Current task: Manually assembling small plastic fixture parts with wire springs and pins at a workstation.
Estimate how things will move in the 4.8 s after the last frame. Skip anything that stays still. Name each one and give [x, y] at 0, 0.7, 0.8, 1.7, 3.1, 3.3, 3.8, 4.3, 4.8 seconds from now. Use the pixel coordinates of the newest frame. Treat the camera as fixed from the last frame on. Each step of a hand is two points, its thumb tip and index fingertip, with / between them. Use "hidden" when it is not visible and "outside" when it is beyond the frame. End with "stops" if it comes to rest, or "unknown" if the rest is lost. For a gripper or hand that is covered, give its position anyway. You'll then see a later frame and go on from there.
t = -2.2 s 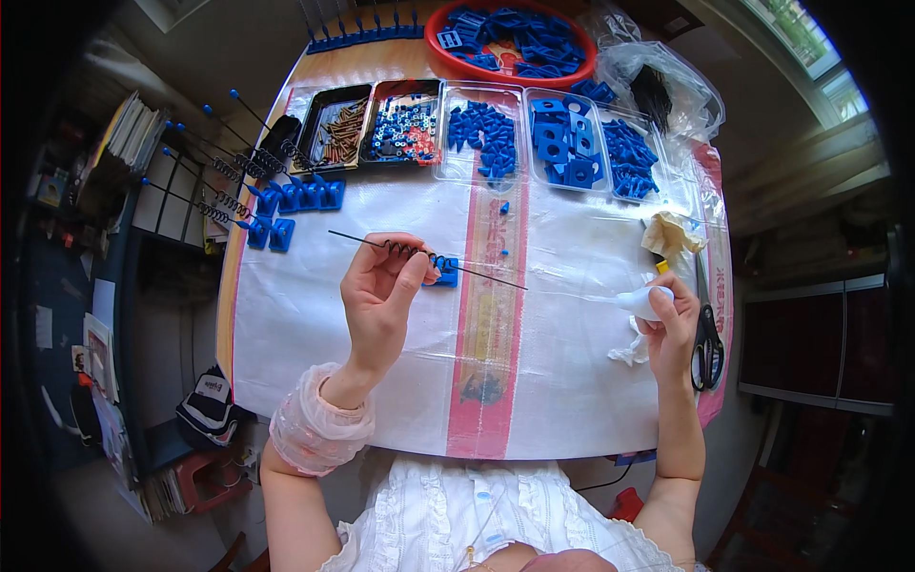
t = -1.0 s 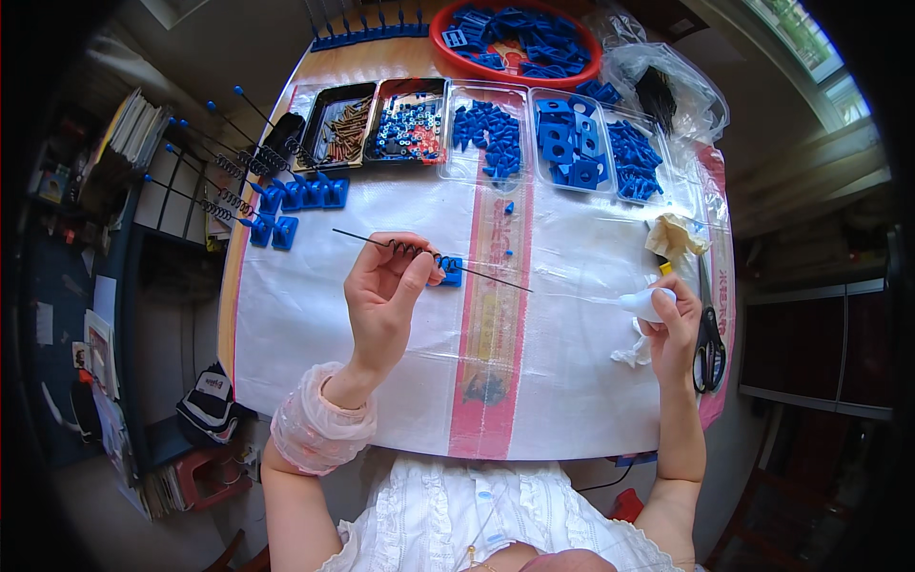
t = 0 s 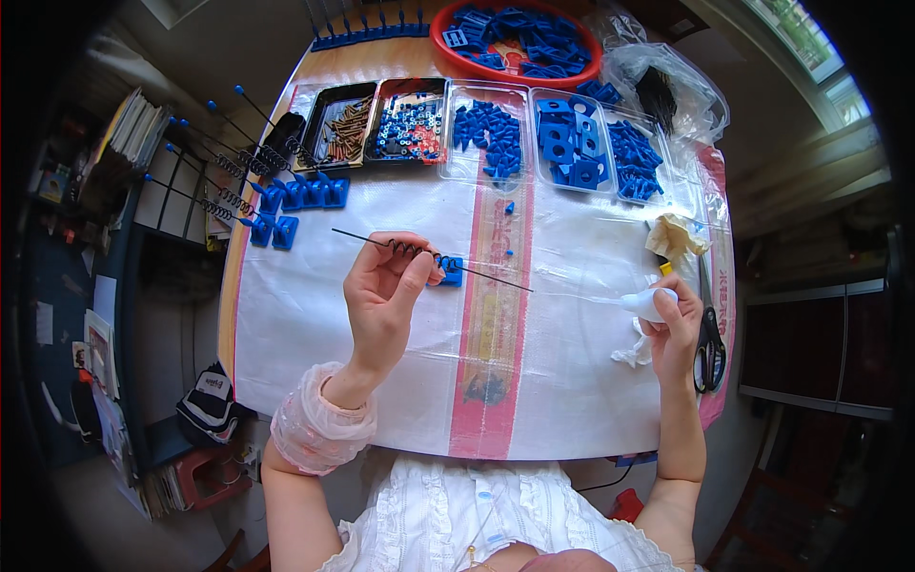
black coiled wire rod: [423, 256] [423, 260] [438, 275] [525, 231] [534, 233] [546, 245] [575, 254] [626, 244] [621, 242]
white glue bottle: [648, 303] [668, 268] [662, 267] [605, 238] [596, 234] stops
right hand: [658, 292]/[656, 301] [680, 271]/[666, 262] [673, 273]/[660, 259] [590, 246]/[608, 234] [602, 282]/[605, 275] [554, 297]/[553, 279] [543, 288]/[547, 278] [583, 279]/[585, 268] [579, 278]/[582, 270]

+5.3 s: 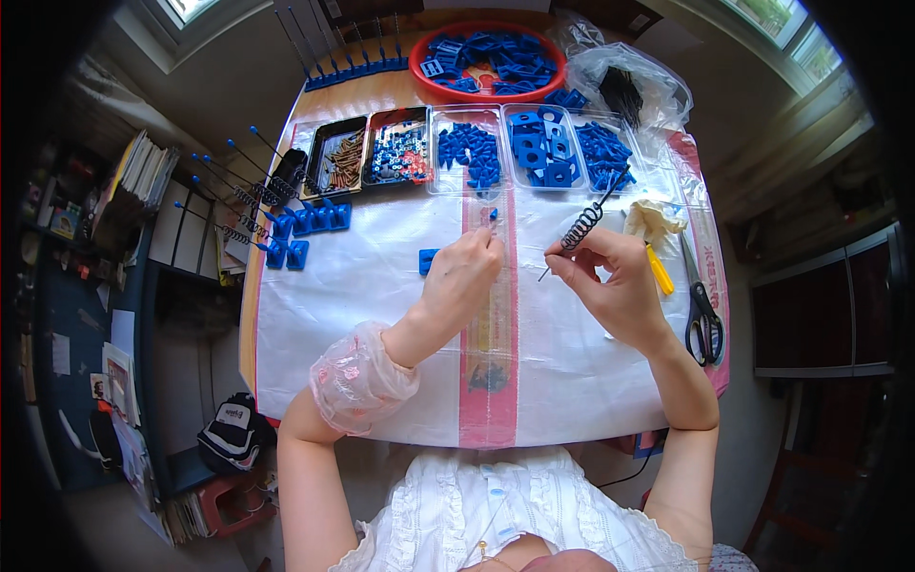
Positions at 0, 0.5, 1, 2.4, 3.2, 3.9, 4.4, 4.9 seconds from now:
black coiled wire rod: [582, 226] [592, 226] [596, 237] [575, 251] [577, 250] [574, 250] [570, 252] [567, 252]
small blue plastic cap: [501, 267] [503, 279] [505, 292] stops
left hand: [483, 263]/[488, 258] [502, 296]/[499, 284] [507, 304]/[508, 295] stops
right hand: [551, 263]/[554, 255] [553, 262]/[557, 253] [545, 269]/[547, 259] [529, 281]/[529, 267] stops

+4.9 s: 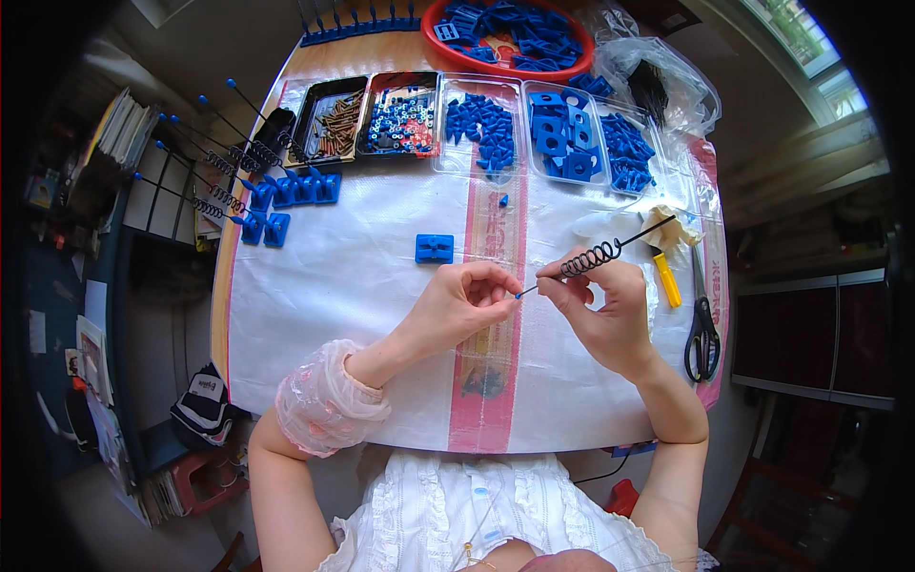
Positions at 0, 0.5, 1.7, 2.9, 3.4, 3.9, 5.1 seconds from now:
black coiled wire rod: [589, 259] [587, 260] [536, 271] [533, 266] [537, 266] [543, 270] [548, 273]
crumpled white tissue: [650, 303] [650, 303] [650, 303] [639, 315] [556, 310] [541, 313] [549, 333]
left hand: [515, 305]/[518, 295] [516, 305]/[519, 296] [509, 298]/[509, 219] [533, 275]/[554, 274] [536, 276]/[555, 270] [542, 280]/[560, 272] [545, 285]/[562, 275]
right hand: [539, 287]/[542, 275] [539, 289]/[542, 277] [520, 288]/[525, 282] [645, 283]/[654, 285] [532, 294]/[536, 288] [521, 304]/[522, 295] [531, 285]/[530, 278]

